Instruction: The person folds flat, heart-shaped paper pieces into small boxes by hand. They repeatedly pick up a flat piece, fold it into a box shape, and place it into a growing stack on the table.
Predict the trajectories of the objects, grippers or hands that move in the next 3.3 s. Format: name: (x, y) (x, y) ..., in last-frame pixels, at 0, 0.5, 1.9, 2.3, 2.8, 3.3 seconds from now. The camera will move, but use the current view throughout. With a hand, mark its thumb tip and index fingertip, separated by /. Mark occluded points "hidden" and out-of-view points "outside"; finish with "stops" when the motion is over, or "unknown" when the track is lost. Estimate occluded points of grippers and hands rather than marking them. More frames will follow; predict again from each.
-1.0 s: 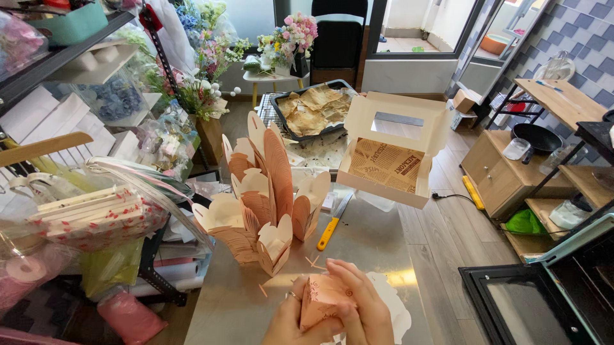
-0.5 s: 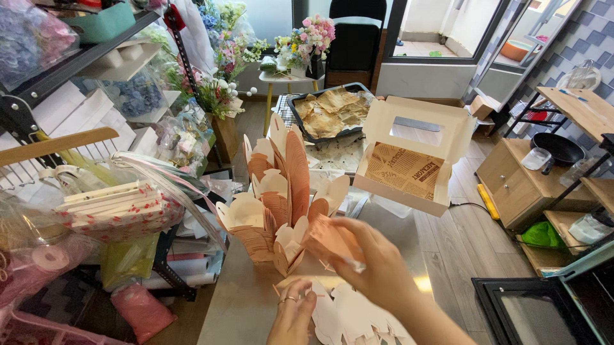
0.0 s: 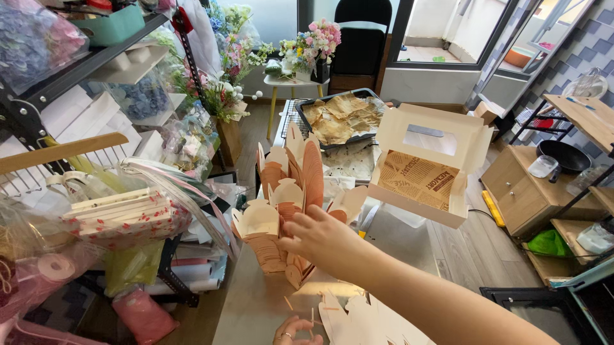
folded peach paper box: (296, 241) (300, 254) (299, 262) stops
flat die-cut paper piece: (365, 324) (365, 324) (365, 324) (365, 324) (392, 316) (496, 331)
left hand: (319, 333)/(307, 324) (304, 304)/(268, 272) (307, 283)/(292, 278) (306, 288)/(279, 270) (338, 333)/(326, 306) (403, 334)/(404, 313)
right hand: (306, 249)/(285, 242) (322, 264)/(321, 266) (311, 286)/(308, 277) (370, 273)/(365, 264) (405, 314)/(416, 296) (431, 337)/(428, 323)

